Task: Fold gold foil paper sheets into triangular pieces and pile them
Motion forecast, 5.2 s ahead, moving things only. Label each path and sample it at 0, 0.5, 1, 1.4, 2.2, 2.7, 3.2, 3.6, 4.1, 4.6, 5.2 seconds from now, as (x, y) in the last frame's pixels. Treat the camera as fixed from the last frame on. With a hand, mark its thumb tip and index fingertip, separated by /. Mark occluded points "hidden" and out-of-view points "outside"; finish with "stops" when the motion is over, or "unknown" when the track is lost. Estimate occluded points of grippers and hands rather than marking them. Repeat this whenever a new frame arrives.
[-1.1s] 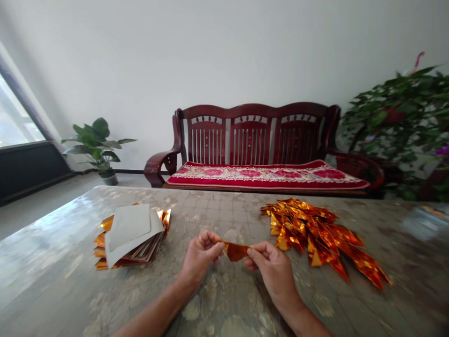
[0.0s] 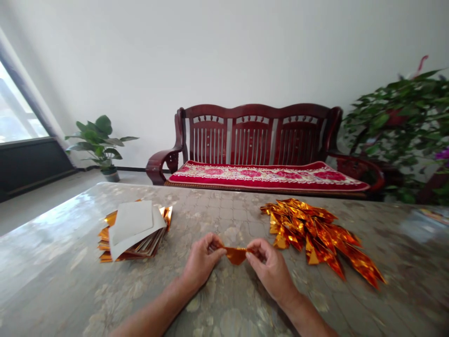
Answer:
folded gold foil paper piece: (236, 255) (236, 259) (237, 261) (235, 262) (234, 262) (236, 262) (236, 266) (237, 267) (238, 267) (237, 262) (235, 257)
left hand: (225, 249)/(223, 250) (225, 255)/(229, 261) (228, 261)/(233, 263) (226, 258)/(233, 262) (228, 263)/(231, 268) (232, 264)/(236, 269) (235, 268)/(236, 275) (235, 268)/(236, 278) (236, 270)/(237, 281) (232, 264)/(235, 270) (229, 259)/(234, 263)
right hand: (248, 252)/(247, 250) (250, 257)/(240, 257) (252, 259)/(238, 256) (248, 263)/(236, 260) (246, 268)/(239, 266) (244, 268)/(237, 270) (241, 270)/(238, 276) (242, 269)/(241, 278) (243, 269)/(243, 279) (243, 265)/(242, 273) (242, 263)/(233, 263)

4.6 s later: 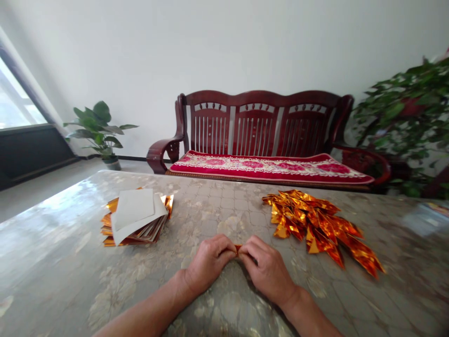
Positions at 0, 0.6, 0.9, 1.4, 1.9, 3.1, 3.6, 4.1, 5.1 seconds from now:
left hand: (232, 251)/(235, 257) (229, 247)/(234, 250) (229, 246)/(234, 250) (232, 247)/(237, 250) (232, 249)/(238, 252) (229, 247)/(230, 246) (229, 250)/(226, 247) (229, 248)/(229, 242) (222, 249)/(226, 245)
right hand: (243, 252)/(242, 260) (242, 250)/(234, 251) (243, 251)/(234, 249) (244, 254)/(234, 249) (242, 254)/(235, 255) (246, 252)/(238, 245) (244, 251)/(242, 248) stops

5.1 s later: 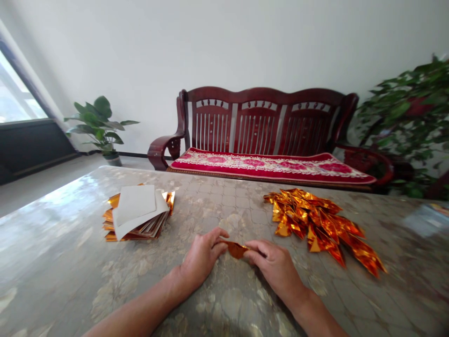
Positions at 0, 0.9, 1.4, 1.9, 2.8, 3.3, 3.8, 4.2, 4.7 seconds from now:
left hand: (224, 246)/(228, 242) (226, 242)/(224, 244) (230, 248)/(239, 251) (229, 250)/(240, 254) (229, 246)/(231, 252) (230, 251)/(234, 255) (233, 254)/(237, 257) (235, 254)/(238, 258) (235, 256)/(239, 262)
right hand: (247, 251)/(242, 249) (248, 253)/(243, 247) (251, 252)/(241, 249) (252, 252)/(240, 250) (250, 253)/(242, 253) (249, 255)/(243, 256) (248, 255)/(242, 256) (247, 256)/(241, 257) (246, 259)/(242, 262)

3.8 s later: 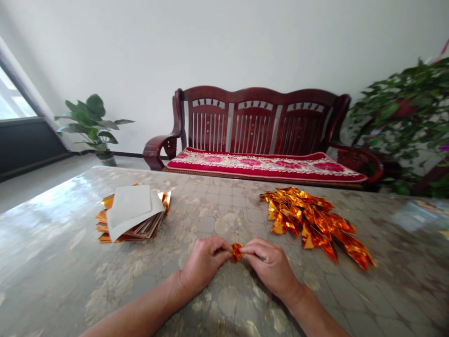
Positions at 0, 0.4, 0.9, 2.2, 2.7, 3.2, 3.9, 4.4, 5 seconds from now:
folded gold foil paper piece: (236, 252) (236, 252) (238, 253) (236, 245) (236, 251) (236, 257) (234, 242) stops
left hand: (229, 252)/(233, 256) (231, 253)/(234, 257) (232, 255)/(235, 260) (231, 244)/(232, 250) (236, 254)/(233, 268) (233, 261)/(232, 275) (224, 243)/(227, 241) (222, 244)/(228, 249) (222, 244)/(228, 248)
right hand: (244, 253)/(238, 254) (243, 254)/(237, 255) (242, 257)/(238, 260) (242, 247)/(238, 249) (240, 251)/(239, 258) (239, 258)/(238, 270) (247, 246)/(238, 245) (245, 247)/(238, 248) (244, 246)/(240, 250)

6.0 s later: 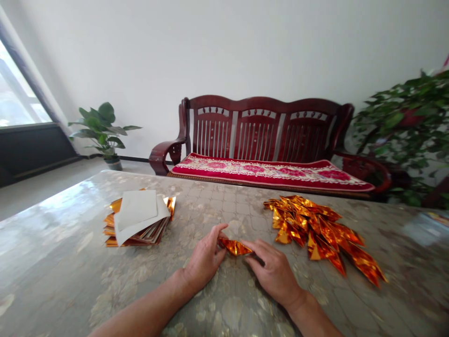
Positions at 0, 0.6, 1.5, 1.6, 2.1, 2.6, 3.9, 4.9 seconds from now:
folded gold foil paper piece: (235, 247) (233, 245) (232, 253) (233, 254) (233, 265) (243, 237) (239, 242) (240, 244)
left hand: (222, 251)/(227, 228) (226, 245)/(224, 224) (231, 249)/(233, 225) (233, 252)/(235, 225) (237, 258)/(241, 228) (231, 236)/(230, 222) (229, 242)/(232, 229) (231, 245)/(239, 246)
right hand: (249, 255)/(241, 243) (246, 256)/(240, 252) (250, 248)/(244, 237) (250, 245)/(246, 234) (243, 248)/(239, 246) (257, 235)/(257, 235) (252, 245)/(245, 240) (252, 246)/(245, 246)

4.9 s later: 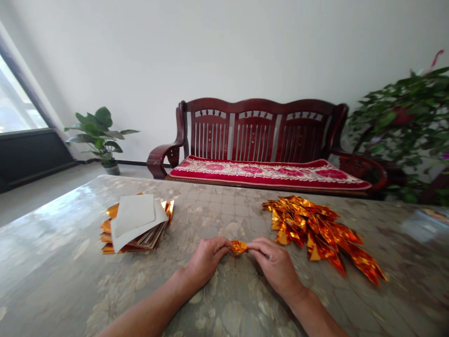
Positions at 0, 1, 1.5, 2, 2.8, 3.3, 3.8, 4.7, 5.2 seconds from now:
folded gold foil paper piece: (239, 247) (238, 253) (238, 257) (236, 251) stops
left hand: (230, 248)/(238, 249) (233, 255)/(239, 257) (232, 256)/(237, 262) (227, 250)/(229, 255) (225, 253)/(231, 257) (229, 252)/(231, 254) (232, 249)/(233, 256) (229, 250)/(232, 249) (232, 261)/(232, 229)
right hand: (251, 248)/(244, 248) (247, 255)/(241, 255) (243, 259)/(238, 261) (248, 258)/(243, 259) (251, 255)/(245, 261) (251, 257)/(240, 256) (252, 256)/(238, 254) (252, 255)/(240, 254) (256, 254)/(244, 233)

